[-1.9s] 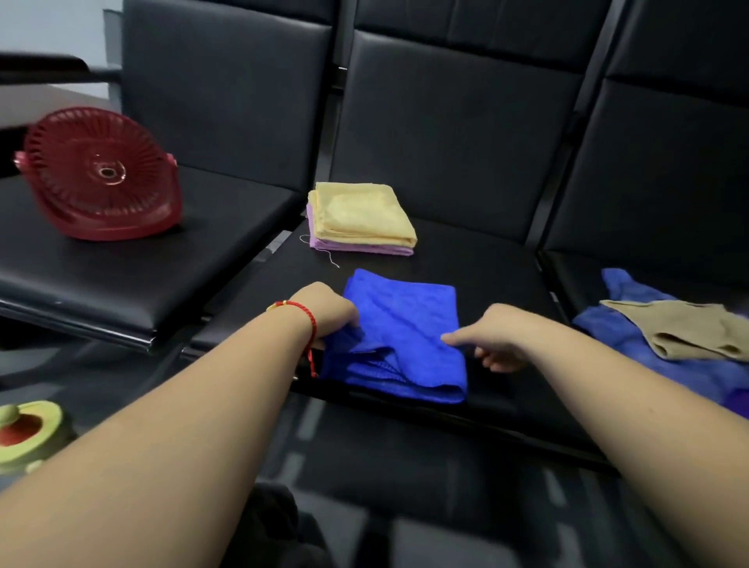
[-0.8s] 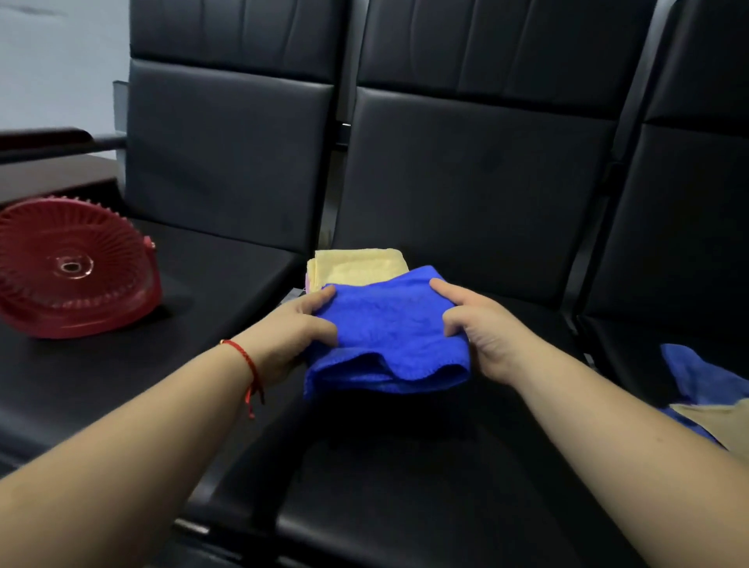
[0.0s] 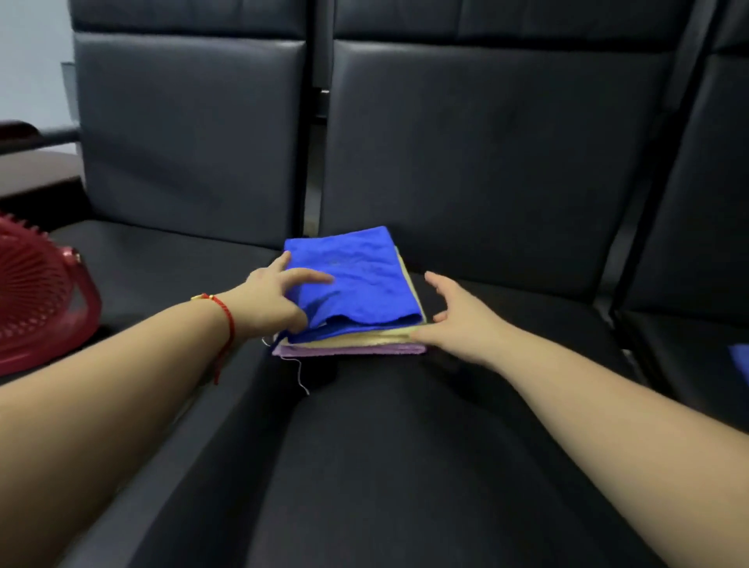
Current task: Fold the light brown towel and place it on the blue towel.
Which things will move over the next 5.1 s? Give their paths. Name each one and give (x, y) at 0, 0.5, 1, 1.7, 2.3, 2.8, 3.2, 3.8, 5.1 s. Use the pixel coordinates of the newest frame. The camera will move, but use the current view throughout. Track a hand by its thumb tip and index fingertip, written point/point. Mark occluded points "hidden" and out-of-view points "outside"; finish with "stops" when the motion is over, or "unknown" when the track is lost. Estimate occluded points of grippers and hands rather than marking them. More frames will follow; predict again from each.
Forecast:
bright blue towel: (349, 281) (348, 263) stops
light brown towel: outside outside outside outside (745, 405) (513, 469) (507, 514) outside (461, 483)
left hand: (301, 323)/(339, 277) outside outside outside outside (525, 489)/(504, 536) outside unknown
right hand: (405, 332)/(424, 267) outside outside outside outside outside outside unknown

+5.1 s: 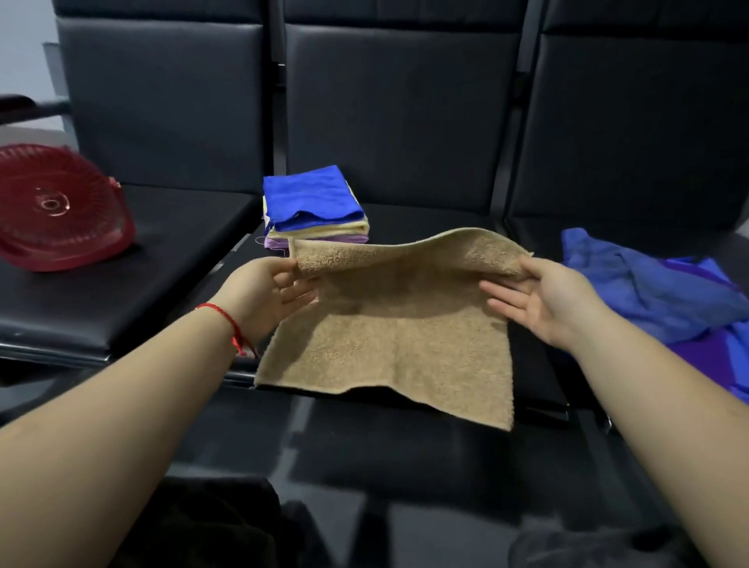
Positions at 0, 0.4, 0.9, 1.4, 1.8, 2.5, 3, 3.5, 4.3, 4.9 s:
light brown towel: (398, 328) (397, 344) (396, 336) (381, 349) (391, 315) (396, 305) (401, 293) (397, 292) (407, 325) (407, 329)
left hand: (299, 266)/(317, 260) (315, 299)/(316, 293) (298, 281)/(326, 260) (286, 294)/(290, 286) (296, 290)/(308, 260) (302, 301)/(291, 304) (306, 285)/(304, 280) (304, 289)/(303, 293) (414, 293)/(388, 300) (384, 307)/(357, 278)
right hand: (516, 261)/(500, 261) (483, 306)/(488, 302) (495, 266)/(493, 268) (475, 304)/(477, 298) (489, 304)/(481, 267) (493, 304)/(498, 308) (493, 288)/(502, 294) (490, 315)/(495, 315) (419, 313)/(429, 323) (437, 322)/(450, 291)

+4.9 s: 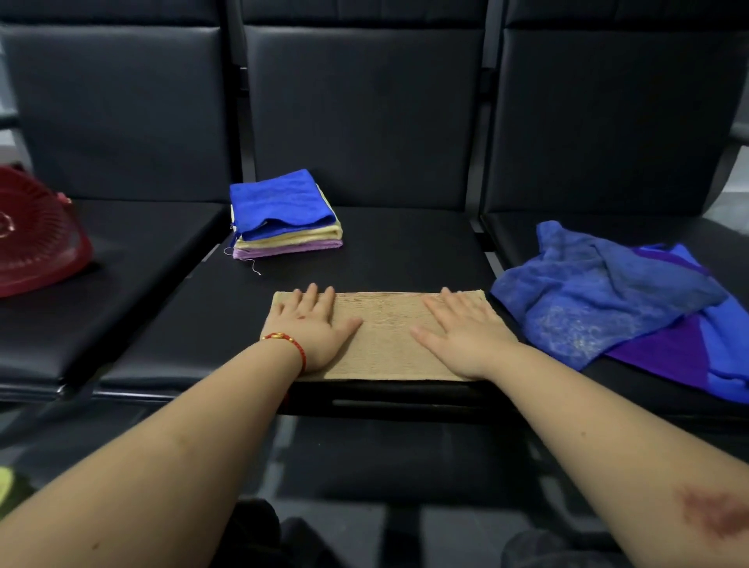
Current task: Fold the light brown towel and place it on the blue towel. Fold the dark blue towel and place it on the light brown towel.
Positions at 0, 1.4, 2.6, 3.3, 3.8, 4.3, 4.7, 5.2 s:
light brown towel: (384, 335) (334, 338) (309, 348) (330, 343) (327, 305) (301, 214) (284, 213) (270, 198)
left hand: (358, 314)/(330, 285) (281, 340)/(270, 328) (259, 284)/(258, 279) (291, 344)/(240, 336) (287, 309)/(273, 301) (264, 213)/(266, 186) (261, 217)/(258, 206) (328, 216)/(326, 196)
right hand: (413, 326)/(426, 293) (289, 276)/(306, 270) (301, 296)/(298, 282) (356, 329)/(391, 329) (354, 286)/(372, 272) (334, 198)/(322, 190) (312, 199)/(301, 193) (335, 243)/(336, 213)

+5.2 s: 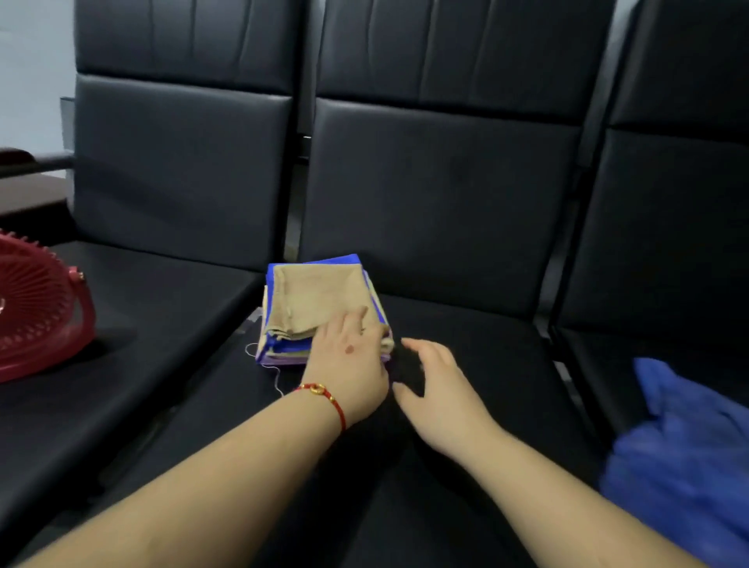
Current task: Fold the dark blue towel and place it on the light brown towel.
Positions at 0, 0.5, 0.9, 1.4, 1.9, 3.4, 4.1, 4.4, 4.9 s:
faded dark blue towel: (685, 463) (685, 463) (714, 479) outside (491, 502) outside outside (418, 563) (444, 526)
left hand: (390, 345)/(389, 311) outside outside outside (479, 500)/(455, 478) (277, 557)/outside (228, 469)/(270, 464) (256, 490)/(284, 428) (291, 375)/(324, 376)
right hand: (393, 380)/(398, 334) outside outside outside outside outside outside (666, 533)/(610, 496) (645, 440)/(633, 445)

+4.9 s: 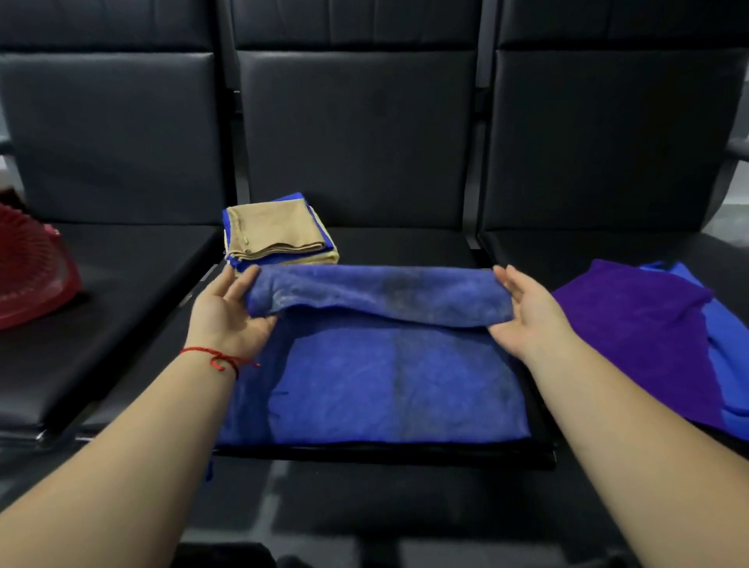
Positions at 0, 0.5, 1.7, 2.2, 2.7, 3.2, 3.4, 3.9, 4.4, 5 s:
faded dark blue towel: (377, 357) (380, 353) (378, 356) (386, 359) (384, 376) (290, 383) (302, 371) (303, 379) (316, 360) (290, 237)
left hand: (242, 264)/(270, 266) (251, 330)/(263, 310) (388, 352)/(385, 325) (279, 347)/(247, 334) (268, 369)/(252, 384) (239, 366)/(228, 368) (235, 339)/(229, 360) (235, 366)/(231, 332) (243, 358)/(266, 326) (237, 246)/(240, 207)
right hand: (497, 267)/(487, 269) (505, 333)/(489, 303) (387, 349)/(382, 331) (479, 353)/(520, 339) (495, 333)/(496, 338) (263, 335)/(263, 337) (218, 379)/(222, 381) (350, 375)/(382, 383) (369, 336)/(349, 317) (331, 229)/(328, 201)

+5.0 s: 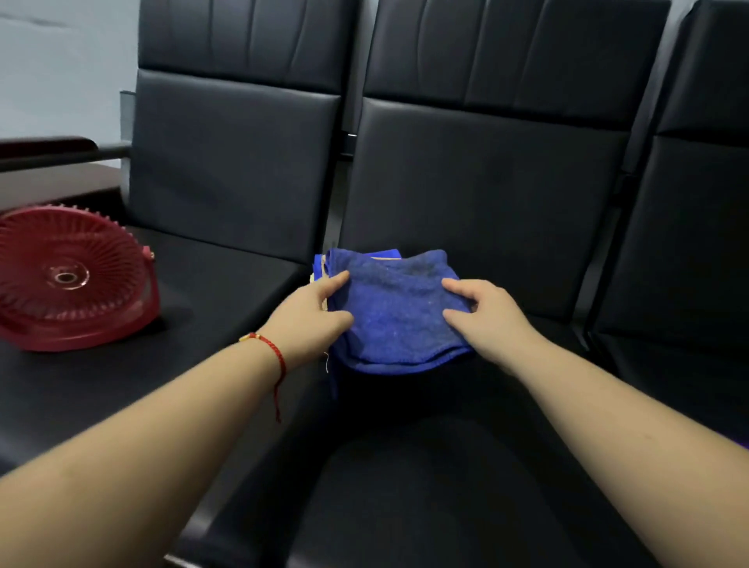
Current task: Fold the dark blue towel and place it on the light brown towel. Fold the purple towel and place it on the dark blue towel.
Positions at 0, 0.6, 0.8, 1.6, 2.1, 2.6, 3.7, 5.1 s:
faded dark blue towel: (396, 310) (367, 285) (377, 276) stops
purple towel: hidden hidden hidden outside outside (730, 525) outside outside
left hand: (341, 315)/(349, 267) (329, 288)/(331, 261) (376, 287)/(387, 258) outside outside outside (479, 526)/(505, 523) (359, 460)/(363, 482)
right hand: (447, 312)/(445, 276) (409, 289)/(413, 266) (439, 301)/(442, 275) outside outside outside (627, 478)/(520, 539) outside

